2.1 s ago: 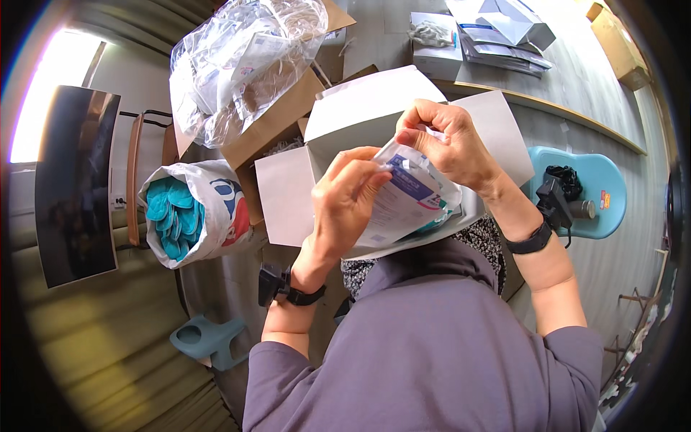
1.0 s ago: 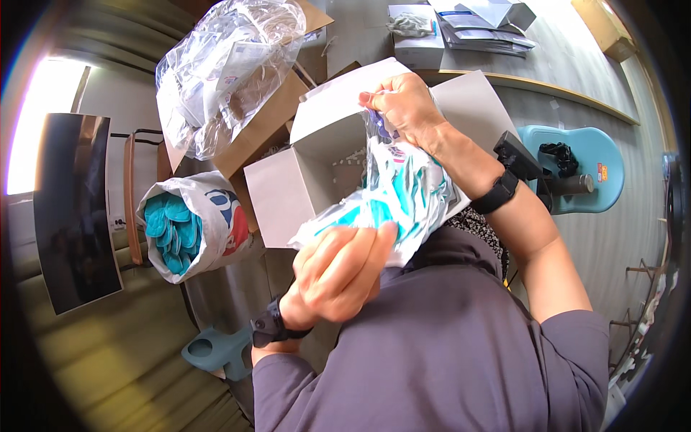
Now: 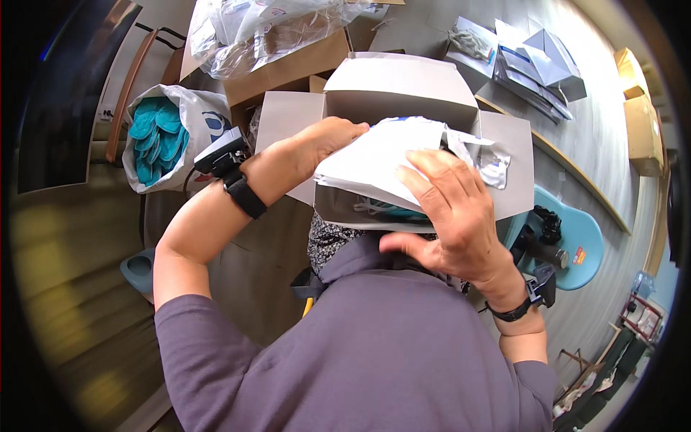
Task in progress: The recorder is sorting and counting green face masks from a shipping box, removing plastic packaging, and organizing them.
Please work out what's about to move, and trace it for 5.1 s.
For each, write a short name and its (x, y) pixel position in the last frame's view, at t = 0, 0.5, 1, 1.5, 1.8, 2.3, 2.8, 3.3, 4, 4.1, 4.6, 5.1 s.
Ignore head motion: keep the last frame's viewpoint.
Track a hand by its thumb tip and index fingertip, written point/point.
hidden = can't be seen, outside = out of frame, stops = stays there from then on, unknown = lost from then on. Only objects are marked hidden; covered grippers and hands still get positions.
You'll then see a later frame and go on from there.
clear plastic mask package with white label: (389, 160) (423, 147) (450, 138) (447, 152) (437, 149) outside (288, 7) hidden hidden hidden hidden hidden
teal face mask: hidden hidden hidden hidden hidden (392, 129) (392, 129) (404, 151) (406, 154) (408, 154) (412, 123) (463, 104)
left hand: (369, 124)/(376, 144) (358, 115)/(373, 133) (359, 104)/(373, 115) (406, 136)/(440, 89) (423, 183)/(434, 127) outside outside (392, 150)/(396, 126) (400, 135)/(390, 135) (403, 130)/(394, 137) (385, 136)/(385, 133) (409, 117)/(405, 103)
right hand: (396, 240)/(409, 169) (481, 171)/(475, 150) (523, 152)/(522, 152) (515, 124)/(510, 137) (491, 118)/(504, 134) (485, 92)/(473, 91) (450, 119)/(446, 115) (432, 148)/(430, 144) (427, 132)/(423, 128) (425, 134)/(420, 130) (437, 109)/(445, 93) (482, 96)/(481, 101)

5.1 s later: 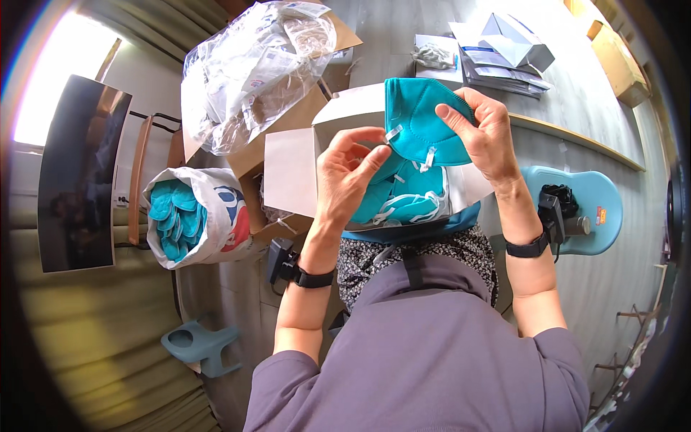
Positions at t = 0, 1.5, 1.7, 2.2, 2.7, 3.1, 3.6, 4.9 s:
teal face mask: (428, 121) (427, 149) (410, 179) (416, 181) (416, 182) (424, 181) (439, 179) (441, 162)
left hand: (385, 149)/(379, 138) (360, 151)/(381, 179) (374, 149)/(400, 183) (392, 161)/(387, 189) (386, 158)/(387, 181) (401, 141)/(405, 166) (403, 140)/(414, 165) (388, 140)/(381, 128)
right hand: (439, 107)/(441, 112) (438, 117)/(435, 96) (396, 147)/(378, 134) (397, 151)/(427, 155) (405, 135)/(431, 138) (402, 137)/(421, 146) (403, 140)/(424, 150) (440, 113)/(445, 134)

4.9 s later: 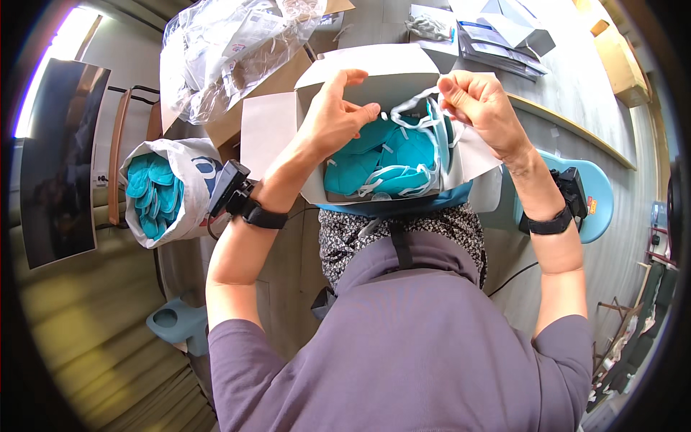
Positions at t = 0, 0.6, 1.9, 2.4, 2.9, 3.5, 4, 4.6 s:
teal face mask: (438, 135) (446, 146) (444, 156) (446, 149) (445, 145) (438, 143) (432, 141) (433, 129)
teal face mask: (369, 135) (381, 137) (418, 77) (424, 68) (415, 75) (390, 152) (390, 123) (386, 137)
left hand: (379, 108)/(372, 94) (352, 137)/(350, 131) (376, 106)/(372, 91) (413, 136)/(408, 142) (232, 131)/(248, 160) (365, 122)/(376, 146) (371, 136)/(366, 160) (342, 131)/(341, 152)
right hand: (441, 82)/(444, 105) (455, 85)/(443, 85) (444, 69)/(456, 77) (452, 58)/(463, 72) (447, 67)/(460, 84) (363, 121)/(383, 134) (407, 93)/(428, 100) (426, 64)/(455, 79)

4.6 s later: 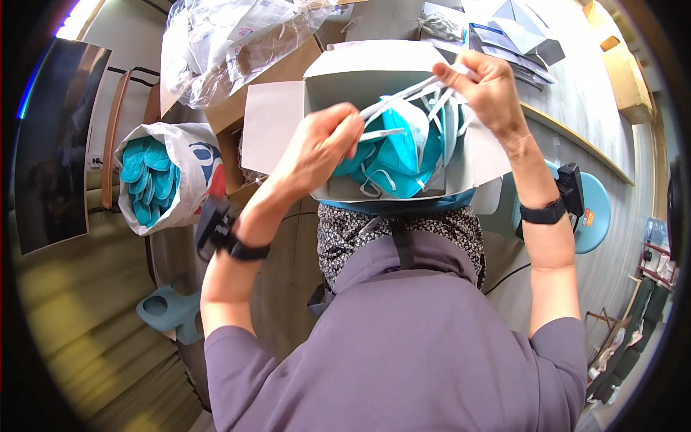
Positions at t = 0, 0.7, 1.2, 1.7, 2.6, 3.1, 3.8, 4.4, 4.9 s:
teal face mask: (403, 135) (451, 122) hidden hidden hidden hidden hidden hidden hidden
teal face mask: hidden (377, 112) (409, 68) (406, 64) (388, 111) (412, 159) (429, 124) (444, 125) (448, 122)
bunch of teal face masks: hidden (459, 132) (447, 145) (445, 143) (439, 134) (447, 160) (470, 155) (460, 136) (461, 137)
left hand: (358, 125)/(354, 146) (346, 107)/(353, 101) (377, 81)/(360, 78) (417, 121)/(409, 127) (382, 120)/(383, 152) (394, 122)/(382, 152) (327, 175)/(317, 203) (389, 137)/(376, 128) (381, 141)/(366, 138)
right hand: (450, 65)/(476, 84) (495, 63)/(475, 68) (430, 77)/(425, 71) (428, 65)/(422, 68) (429, 75)/(412, 76) (418, 111)/(431, 119) (500, 89)/(507, 100) (497, 65)/(485, 71) (517, 73)/(493, 75)

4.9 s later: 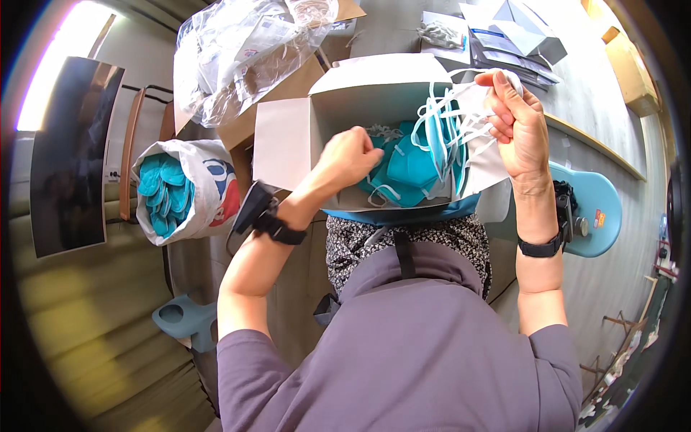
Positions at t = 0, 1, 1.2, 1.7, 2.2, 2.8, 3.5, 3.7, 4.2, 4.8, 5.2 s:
teal face mask: (408, 164) (408, 127) (411, 129) (430, 101) (345, 139) (365, 132) (413, 155) (422, 144) (430, 148) hidden hidden
teal face mask: hidden hidden hidden hidden hidden hidden hidden (373, 173) (401, 174) (384, 119) (399, 51)
bunch of teal face masks: (449, 146) (388, 181) (395, 185) (428, 163) (438, 137) (412, 170) (443, 152) (438, 142) (443, 153) (420, 156) (415, 137)
left hand: (380, 155)/(366, 152) (371, 141)/(348, 130) (388, 139)/(371, 116) (336, 174)/(344, 194) (310, 116)/(328, 143) (389, 152)/(382, 177) (381, 133)/(374, 151) (374, 107)/(374, 93) (389, 185)/(380, 167) (365, 83)/(368, 72) (360, 78)/(358, 73)
right hand: (500, 75)/(477, 79) (419, 114)/(412, 112) (424, 112)/(417, 110) (452, 78)/(445, 78) (474, 69)/(464, 72) (384, 157)/(404, 168) (464, 106)/(474, 129) (484, 83)/(486, 104) (501, 87)/(484, 87) (425, 105)/(425, 88) (432, 49)/(426, 52)

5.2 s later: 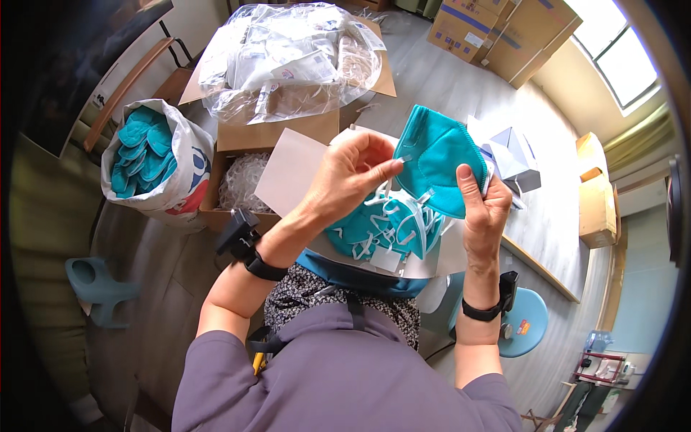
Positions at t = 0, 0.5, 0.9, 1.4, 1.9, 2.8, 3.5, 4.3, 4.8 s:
teal face mask: (441, 160) (464, 153) (416, 177) (377, 236) (401, 246) (389, 234) (397, 223) (434, 230) (441, 198)
bunch of teal face masks: (416, 225) (420, 221) (417, 228) (395, 242) (432, 233) (413, 232) (413, 237) (429, 263) (429, 235)
left hand: (400, 163)/(396, 156) (369, 165)/(376, 186) (382, 142)/(384, 171) (416, 202)/(410, 215) (357, 272)/(337, 272) (382, 213)/(356, 238) (417, 251)/(383, 276) (357, 209)/(337, 229) (377, 172)/(381, 164)
right hand: (460, 168)/(453, 166) (485, 159)/(472, 164) (492, 172)/(481, 174) (410, 192)/(408, 203) (446, 274)/(468, 282) (436, 249)/(438, 257) (498, 201)/(481, 251) (541, 204)/(527, 235) (507, 188)/(485, 219)

